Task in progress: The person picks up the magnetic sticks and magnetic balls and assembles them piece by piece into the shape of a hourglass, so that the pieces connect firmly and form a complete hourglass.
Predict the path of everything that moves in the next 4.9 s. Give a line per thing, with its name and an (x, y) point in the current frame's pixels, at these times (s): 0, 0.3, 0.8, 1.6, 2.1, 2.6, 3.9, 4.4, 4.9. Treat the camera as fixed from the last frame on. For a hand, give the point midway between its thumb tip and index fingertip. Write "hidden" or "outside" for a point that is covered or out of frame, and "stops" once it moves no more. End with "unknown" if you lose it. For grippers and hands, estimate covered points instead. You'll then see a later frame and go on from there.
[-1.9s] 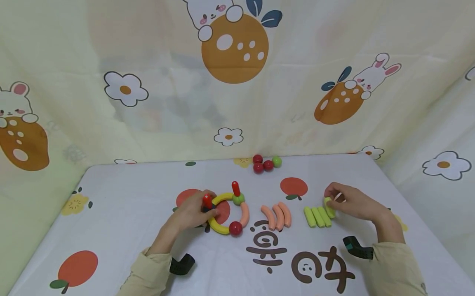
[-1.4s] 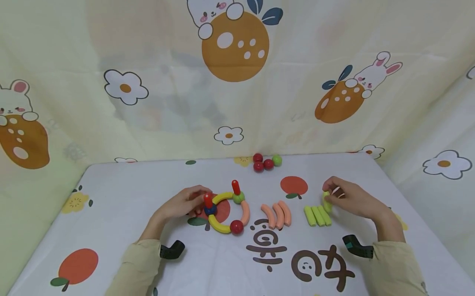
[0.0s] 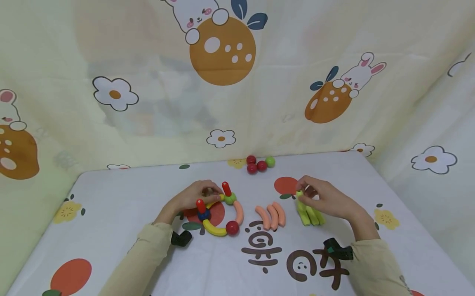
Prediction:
light green magnetic stick: (301, 201) (296, 202) (288, 201) (275, 202) (266, 203) (258, 206) (242, 213) stops
right hand: (303, 194) (299, 195) (292, 194) (280, 196) (272, 199) (264, 202) (248, 210) stops

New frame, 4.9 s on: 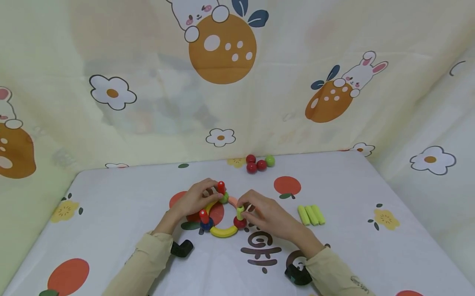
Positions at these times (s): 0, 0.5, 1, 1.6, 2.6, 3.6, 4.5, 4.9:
left hand: (232, 194) (225, 195) stops
right hand: (248, 211) (248, 210) (267, 195) (280, 179) (279, 160) stops

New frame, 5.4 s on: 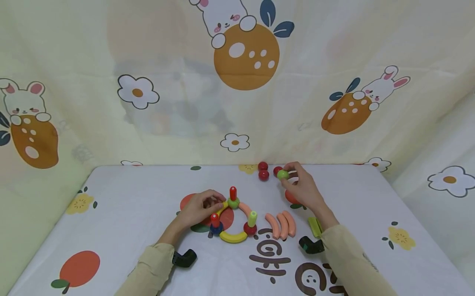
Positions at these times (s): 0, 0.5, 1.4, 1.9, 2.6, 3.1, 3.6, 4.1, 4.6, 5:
green magnetic ball: (283, 176) (279, 178) (271, 184) (265, 189) (257, 202) (254, 209) (253, 209) (248, 208) (240, 207) (238, 208)
right hand: (289, 174) (286, 176) (277, 183) (272, 189) (265, 202) (261, 208) (259, 218) (256, 219) (252, 219) (250, 219)

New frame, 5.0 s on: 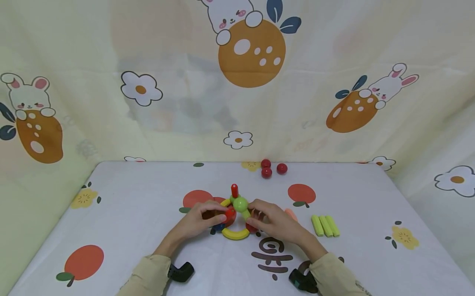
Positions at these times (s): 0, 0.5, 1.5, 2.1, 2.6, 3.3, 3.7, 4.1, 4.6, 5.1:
left hand: (235, 213) (236, 213) (236, 212) (233, 193) (244, 194) (242, 202) (243, 205) stops
right hand: (253, 216) (252, 216) (251, 216) (250, 216) (253, 216) (257, 214) (257, 214) (256, 213) (256, 213) (263, 208)

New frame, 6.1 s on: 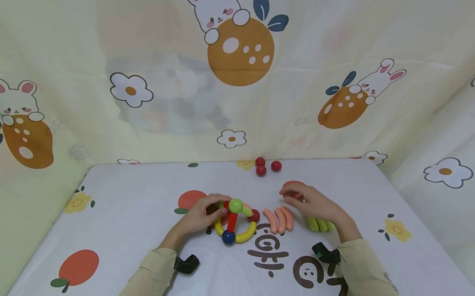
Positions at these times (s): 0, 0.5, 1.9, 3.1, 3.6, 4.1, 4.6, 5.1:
light green magnetic stick: (328, 224) (328, 224) (328, 224) (327, 216) (315, 196) (304, 189) (294, 187) (284, 186)
right hand: (288, 196) (297, 196) (319, 205) (327, 209) (319, 189) (309, 182) (300, 184) (291, 183)

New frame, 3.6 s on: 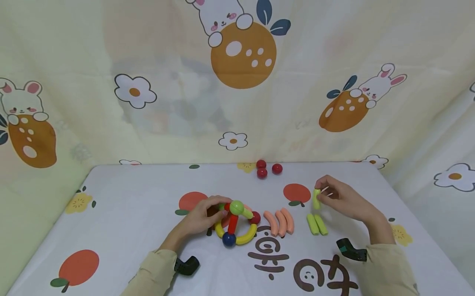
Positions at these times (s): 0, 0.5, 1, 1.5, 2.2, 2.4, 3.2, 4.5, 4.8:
light green magnetic stick: (316, 199) (306, 191) (296, 189) (286, 188) (270, 191) (266, 192) (251, 194) (235, 196) (234, 197)
left hand: (239, 206) (239, 206) (239, 206) (239, 206) (238, 206) (238, 206) (239, 206) (226, 208) (228, 205)
right hand: (320, 192) (310, 185) (301, 186) (292, 186) (277, 188) (274, 190) (261, 190) (324, 187) (320, 199)

